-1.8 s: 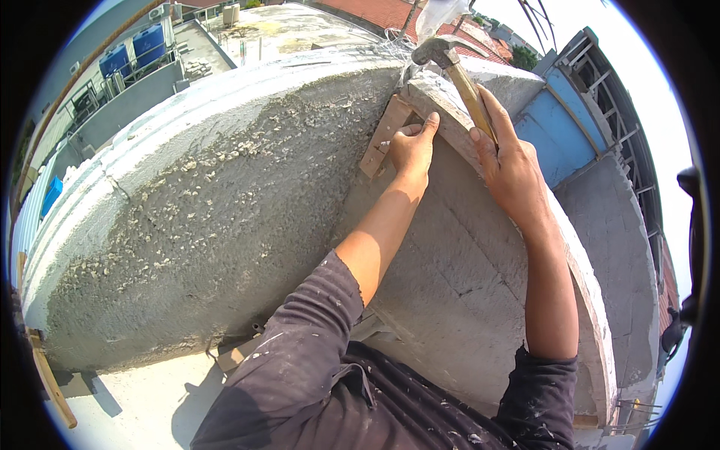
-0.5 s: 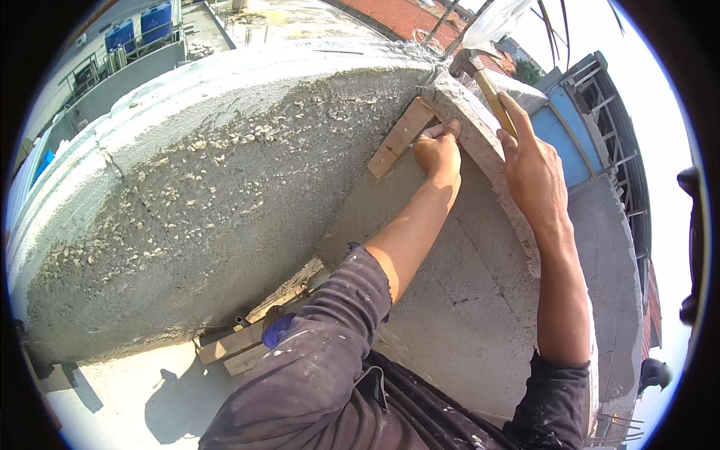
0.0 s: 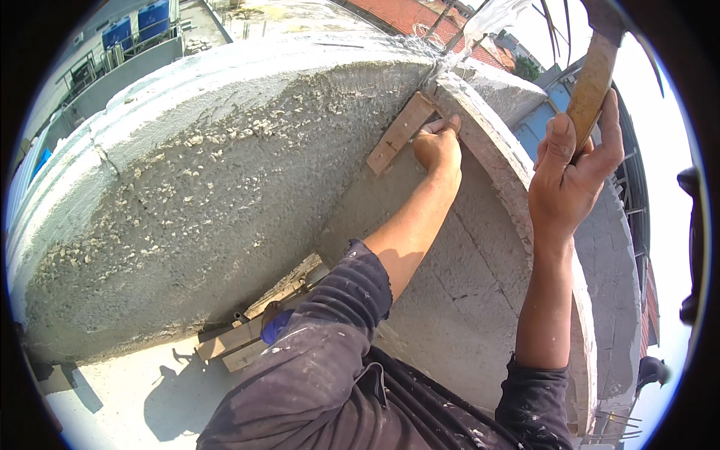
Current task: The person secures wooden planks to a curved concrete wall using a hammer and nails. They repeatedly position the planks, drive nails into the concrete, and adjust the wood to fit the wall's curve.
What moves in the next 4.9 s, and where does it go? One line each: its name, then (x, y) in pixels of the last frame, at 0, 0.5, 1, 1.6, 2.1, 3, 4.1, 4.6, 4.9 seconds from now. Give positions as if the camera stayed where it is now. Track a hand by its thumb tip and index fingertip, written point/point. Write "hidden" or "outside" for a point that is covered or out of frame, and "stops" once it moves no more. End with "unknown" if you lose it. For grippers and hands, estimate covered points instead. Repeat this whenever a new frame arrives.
claw hammer with wooden handle: (592, 84) (470, 110) (497, 70) (467, 114) (524, 87) (518, 166) (386, 175) (338, 234) (342, 212)
cigarette: hidden hidden hidden hidden hidden (397, 128) (445, 73) (444, 69) (445, 67)
left hand: (455, 117)/(450, 123) (454, 122)/(450, 127) (455, 116)/(449, 120) (455, 116)/(450, 121) (455, 115)/(449, 119) (448, 123)/(439, 121) (427, 89)/(445, 87) stops
right hand: (536, 132)/(562, 102) (499, 139)/(509, 107) (509, 134)/(526, 101) (486, 144)/(490, 108) (498, 132)/(520, 95) (490, 197)/(495, 189) (400, 186)/(400, 173) (356, 239)/(369, 225) (359, 225)/(364, 222)

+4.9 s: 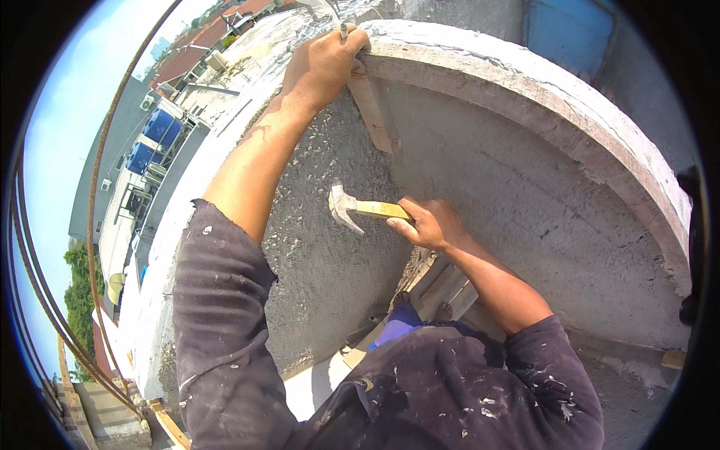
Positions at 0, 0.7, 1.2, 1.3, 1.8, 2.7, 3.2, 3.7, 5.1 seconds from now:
claw hammer with wooden handle: (377, 209) (475, 340) (501, 381) (491, 368) (481, 349) (394, 407) (464, 379) (425, 401) (436, 388)
cigarette: (343, 30) (339, 60) (493, 96) (529, 112) (560, 86) (679, 162) (677, 152) hidden hidden
left hand: (356, 60)/(363, 45) (375, 82)/(367, 58) (531, 141)/(552, 100) (552, 148)/(579, 115) (592, 165)/(600, 126) (660, 227)/(678, 185) (661, 224)/(676, 179) (667, 220)/(677, 173) (386, 301)/(389, 298)
right hand: (395, 215)/(406, 205) (494, 326)/(496, 337) (499, 377)/(495, 379) (487, 365)/(483, 371) (475, 350)/(470, 356) (403, 395)/(388, 398) (458, 378)/(443, 383) (421, 397)/(408, 400) (433, 388)/(429, 396)

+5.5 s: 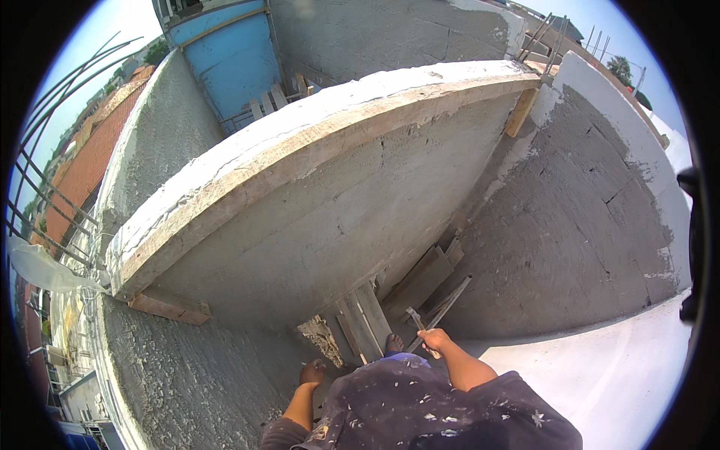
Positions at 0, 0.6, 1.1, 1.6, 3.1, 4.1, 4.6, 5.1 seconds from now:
claw hammer with wooden handle: (422, 327) hidden hidden (439, 340) (399, 370) (424, 357) (415, 358) (425, 324)
short wooden block: hidden hidden hidden hidden (364, 322) (365, 351) (366, 364) (377, 327)
cigarette: hidden hidden (327, 302) (234, 103) (334, 357) hidden hidden hidden
left hand: (326, 366)/(321, 361) (323, 376)/(319, 372) (351, 309)/(347, 291) (293, 106)/(257, 95) (352, 363)/(345, 360) (344, 353)/(334, 356) (366, 373)/(358, 372) (370, 345)/(360, 330)

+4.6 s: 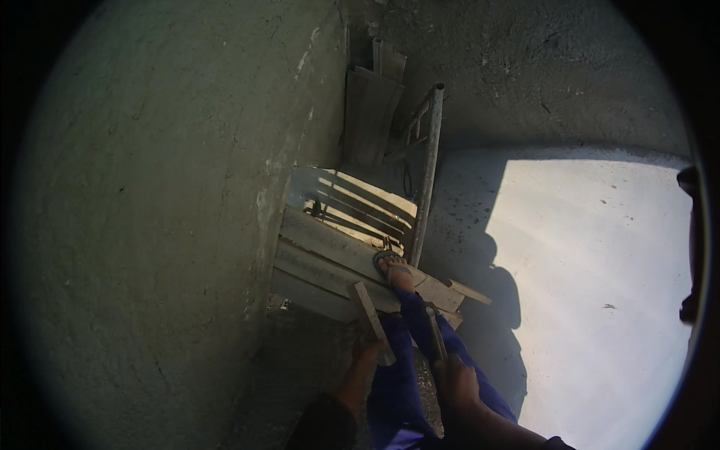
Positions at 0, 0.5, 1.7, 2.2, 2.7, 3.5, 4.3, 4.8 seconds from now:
short wooden block: (372, 322) (340, 349) outside outside hidden hidden hidden hidden
left hand: (381, 339)/(370, 334) (350, 406)/(318, 381) outside outside unknown
right hand: (439, 364)/(445, 366) (425, 371)/(426, 370) unknown

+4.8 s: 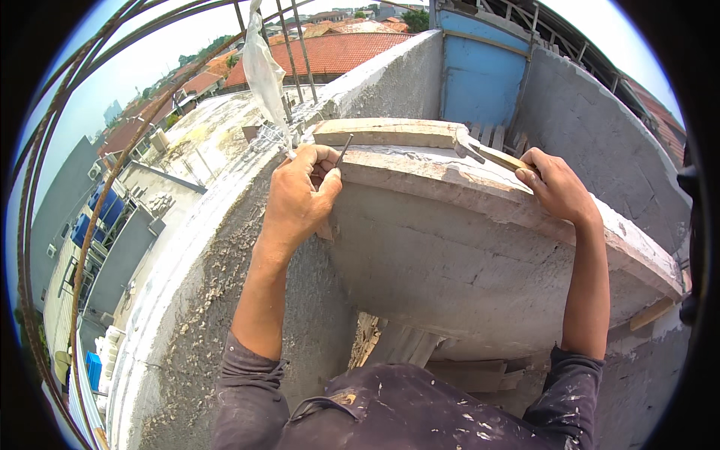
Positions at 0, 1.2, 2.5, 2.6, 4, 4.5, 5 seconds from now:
claw hammer with wooden handle: (503, 160) (466, 105) (416, 68) (427, 78) (437, 25) (581, 38) (581, 50)
short wooden block: (390, 133) (443, 144) (442, 145) (443, 144) (469, 148) stops
cigarette: (291, 154) (359, 95) (366, 97) (366, 97) (382, 107) stops
steel nail: (343, 151) (401, 118) (403, 116) (404, 116) (442, 119) stops
left hand: (337, 174)/(335, 160) (401, 112)/(398, 109) (405, 120)/(401, 117) (406, 122)/(401, 118) (413, 147)/(408, 123) stops
right hand: (513, 167)/(524, 170) (484, 120)/(494, 112) (442, 61)/(432, 44) (453, 90)/(436, 70) (477, 28)/(484, 16) (500, 10)/(513, 15) (503, 11)/(518, 22)

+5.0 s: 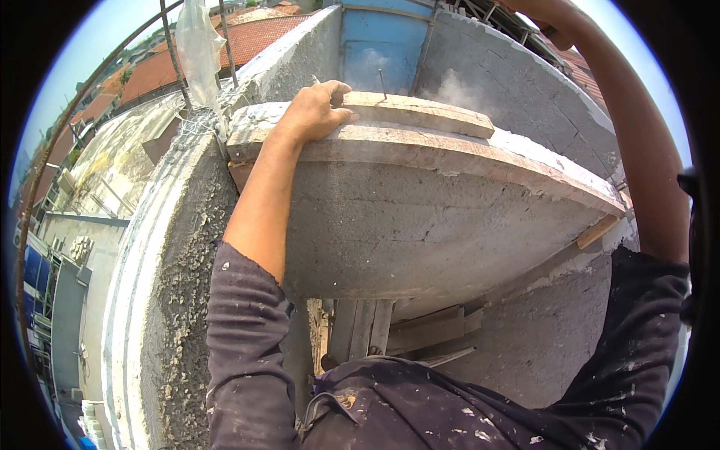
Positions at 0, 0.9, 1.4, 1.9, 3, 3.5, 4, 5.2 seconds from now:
claw hammer with wooden handle: (546, 25) (435, 28) (483, 39) (471, 22) (450, 70) (482, 68) (466, 190) (317, 332)
cigarette: (316, 80) (319, 81) (318, 79) (321, 80) (318, 79) (315, 75) (313, 80) (280, 327)
left hand: (354, 117)/(344, 91) (355, 115)/(344, 89) (359, 115)/(345, 93) (358, 115)/(347, 92) (361, 112)/(347, 90) (361, 102)/(348, 86) (359, 113)/(344, 87) (314, 316)/(301, 313)
right hand: outside (455, 39)/(459, 33) (446, 7)/(455, 21) outside/(468, 4) (460, 73)/(475, 77) (497, 78)/(502, 94) (451, 209)/(453, 207) (368, 311)/(363, 313)

